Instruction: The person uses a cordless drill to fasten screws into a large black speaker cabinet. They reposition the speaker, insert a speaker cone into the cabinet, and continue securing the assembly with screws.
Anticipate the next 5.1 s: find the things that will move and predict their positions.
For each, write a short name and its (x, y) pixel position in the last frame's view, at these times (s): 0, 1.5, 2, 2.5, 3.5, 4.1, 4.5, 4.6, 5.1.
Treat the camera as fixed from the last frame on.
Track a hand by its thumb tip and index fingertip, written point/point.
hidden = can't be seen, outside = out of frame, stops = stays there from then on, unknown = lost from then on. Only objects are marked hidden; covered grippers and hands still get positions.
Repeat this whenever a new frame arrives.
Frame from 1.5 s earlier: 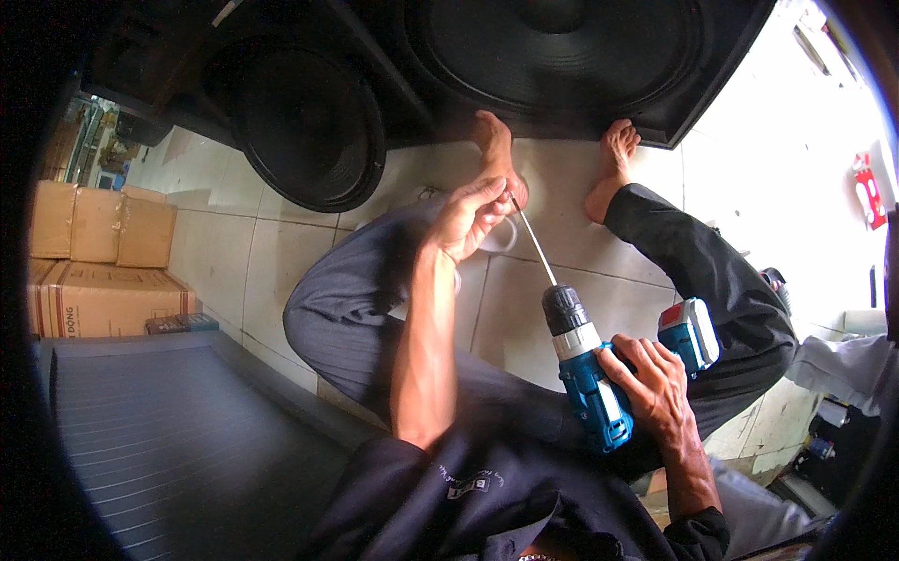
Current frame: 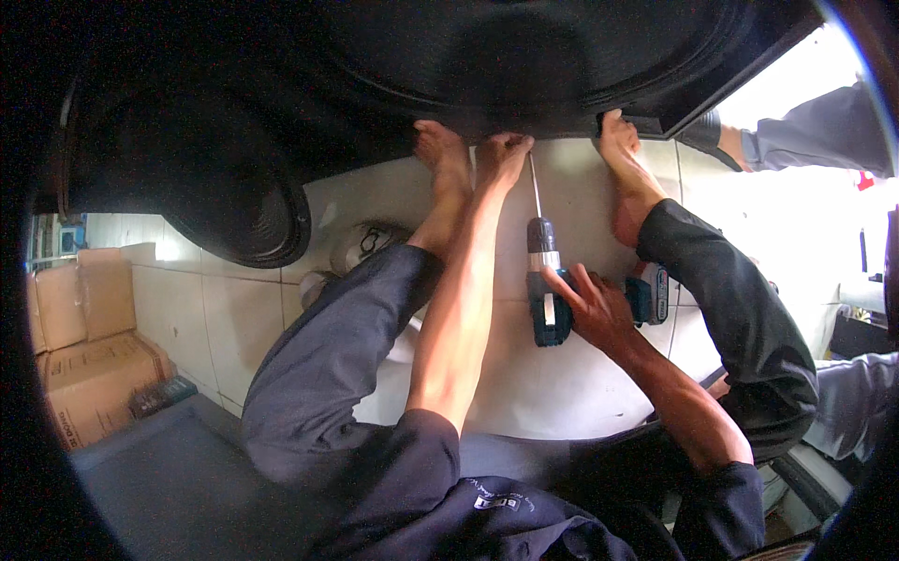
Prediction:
left hand: (529, 139)/(522, 143) (527, 136)/(516, 132) (524, 137)/(514, 135) (524, 136)/(514, 133) (519, 133)/(508, 129) (519, 135)/(503, 137) (541, 246)/(515, 265) (543, 272)/(524, 282) (536, 290)/(529, 290)

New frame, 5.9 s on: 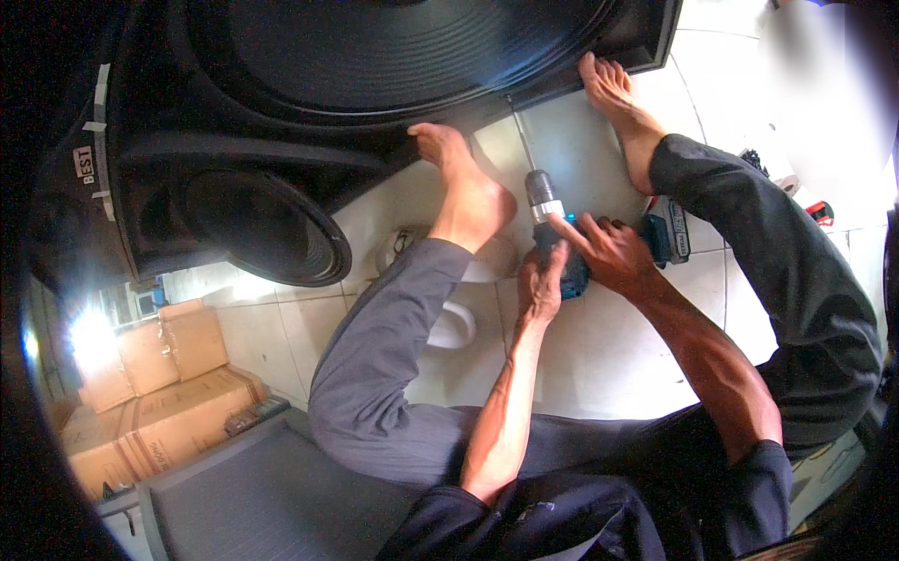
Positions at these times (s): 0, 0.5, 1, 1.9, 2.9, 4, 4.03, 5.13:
blue cordless drill: (562, 248) (562, 245) (561, 240) (558, 238) (591, 283) (545, 461) (550, 466) (807, 264)
small black screw: hidden hidden hidden hidden hidden (294, 303) (291, 306) outside
left hand: (560, 244)/(564, 246) (558, 239)/(562, 236) (553, 232)/(559, 233) (540, 220)/(526, 214) (486, 220)/(490, 213) (261, 283)/(264, 272) (256, 289)/(259, 278) outside
right hand: (586, 243)/(555, 214) (592, 242)/(558, 210) (587, 240)/(560, 206) (581, 231)/(555, 201) (616, 292)/(569, 259) (574, 460)/(530, 452) (576, 464)/(531, 458) (767, 260)/(809, 218)

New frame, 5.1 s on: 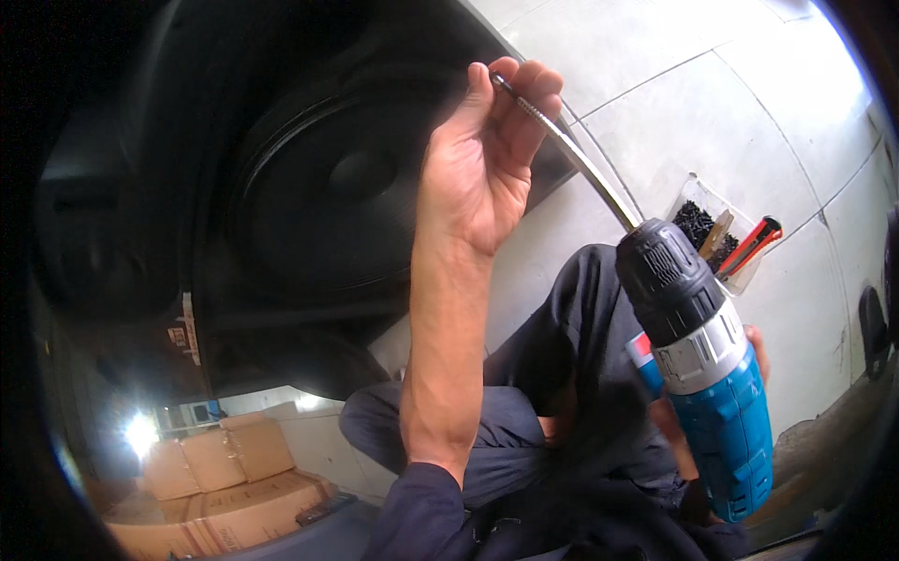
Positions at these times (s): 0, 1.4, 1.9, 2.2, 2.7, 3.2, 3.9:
blue cordless drill: (711, 381) (618, 325) (604, 328) (606, 326) (605, 324) (594, 323) (600, 312)
small black screw: (503, 84) (506, 119) (491, 122) (500, 117) stops
left hand: (471, 75)/(512, 71) (487, 107)/(511, 110) (470, 111)/(501, 108) (482, 105)/(509, 108) (486, 105)/(513, 108) (475, 129)/(499, 134) (639, 388)/(579, 278)
right hand: (659, 391)/(717, 331) (620, 325)/(627, 300) (607, 324)/(610, 299) (605, 325)/(613, 297) (605, 323)/(611, 297) (597, 323)/(600, 295) (603, 317)/(605, 290)

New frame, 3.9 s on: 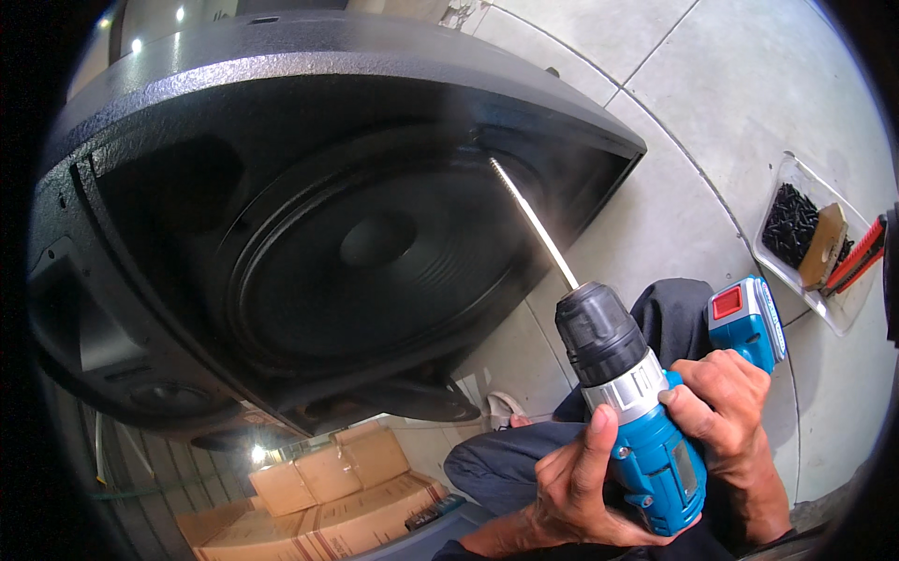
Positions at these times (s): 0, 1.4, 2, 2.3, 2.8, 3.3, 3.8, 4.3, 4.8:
blue cordless drill: (643, 422) (634, 410) (639, 406) (688, 414) (621, 519) (551, 526) (548, 476) (517, 470) (511, 472)
small black screw: hidden hidden hidden hidden (353, 453) (378, 468) (396, 412) (380, 390) (380, 393)
left hand: (683, 500)/(605, 402) (668, 480)/(589, 396) (687, 515)/(592, 381) (499, 406)/(509, 386) (358, 421)/(354, 414) (379, 439)/(380, 432) (404, 385)/(406, 382) (391, 365)/(393, 358) (390, 369)/(393, 361)
right hand: (654, 415)/(651, 398) (648, 405)/(642, 385) (657, 400)/(655, 364) (714, 402)/(717, 390) (614, 517)/(619, 489) (558, 511)/(528, 505) (549, 480)/(545, 464) (525, 470)/(510, 465) (524, 473)/(498, 468)

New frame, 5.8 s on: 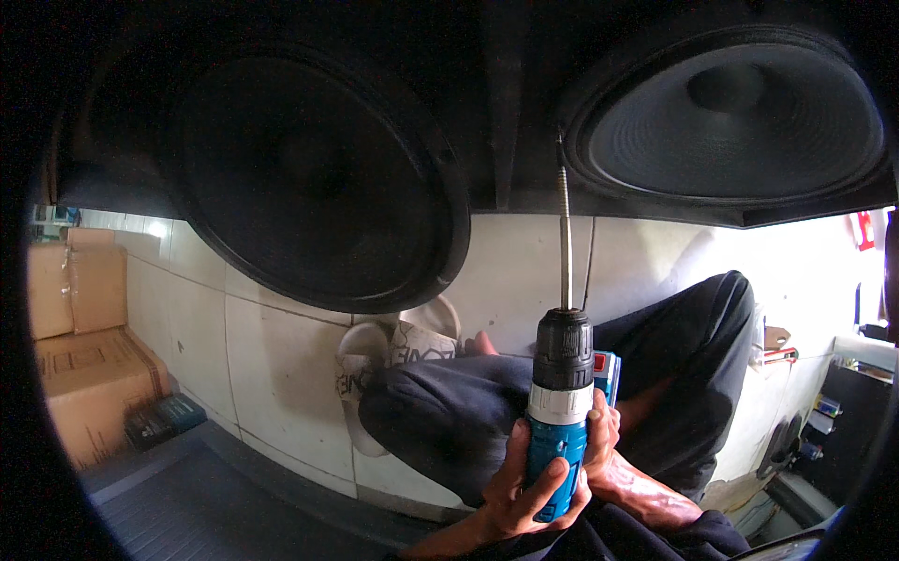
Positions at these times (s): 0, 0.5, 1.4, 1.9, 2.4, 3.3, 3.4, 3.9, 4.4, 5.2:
blue cordless drill: (559, 426) (558, 427) (563, 423) (565, 419) (570, 414) (573, 411) (566, 408) (568, 396) (555, 385) (792, 469)
left hand: (582, 478)/(565, 458) (584, 480)/(565, 456) (595, 479)/(570, 452) (599, 479)/(575, 451) (592, 472)/(577, 444) (591, 471)/(581, 440) (591, 464)/(571, 431) (590, 462)/(569, 424) (579, 452)/(556, 412) (768, 336)/(763, 331)
right hand: (546, 434)/(571, 417) (545, 433)/(572, 418) (552, 430)/(576, 414) (554, 423)/(580, 404) (558, 418)/(587, 405) (548, 418)/(567, 400) (554, 410)/(578, 395) (573, 393)/(567, 365) (546, 397)/(568, 369) (758, 492)/(780, 457)

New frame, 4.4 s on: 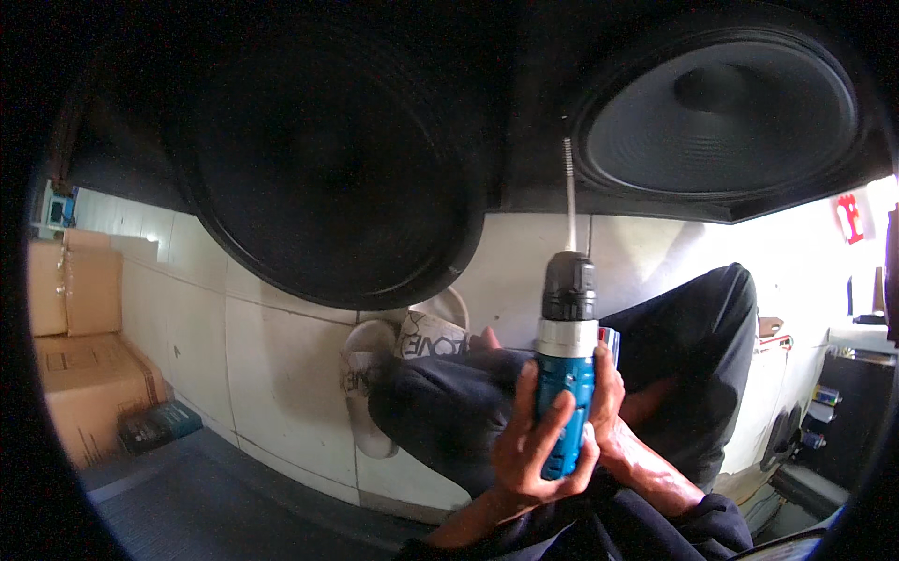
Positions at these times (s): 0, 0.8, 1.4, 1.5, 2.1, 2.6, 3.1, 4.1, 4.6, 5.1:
blue cordless drill: (566, 367) (791, 454) (785, 458) (789, 456) (796, 457) (792, 456) (791, 454) (785, 458) (785, 452) (785, 446)
left hand: (592, 434)/(572, 393) (766, 322)/(761, 318) (751, 309)/(751, 307) (756, 312)/(755, 309) (750, 324)/(747, 317) (785, 291)/(785, 304) (767, 321)/(762, 315) (790, 305)/(787, 310) (800, 297)/(806, 300) (808, 293)/(809, 288)
right hand: (555, 381)/(577, 352) (759, 475)/(779, 442) (771, 468)/(776, 448) (770, 469)/(775, 449) (779, 467)/(782, 449) (778, 468)/(778, 449) (778, 466)/(777, 447) (773, 467)/(773, 446) (773, 462)/(775, 439) (771, 459)/(788, 425)

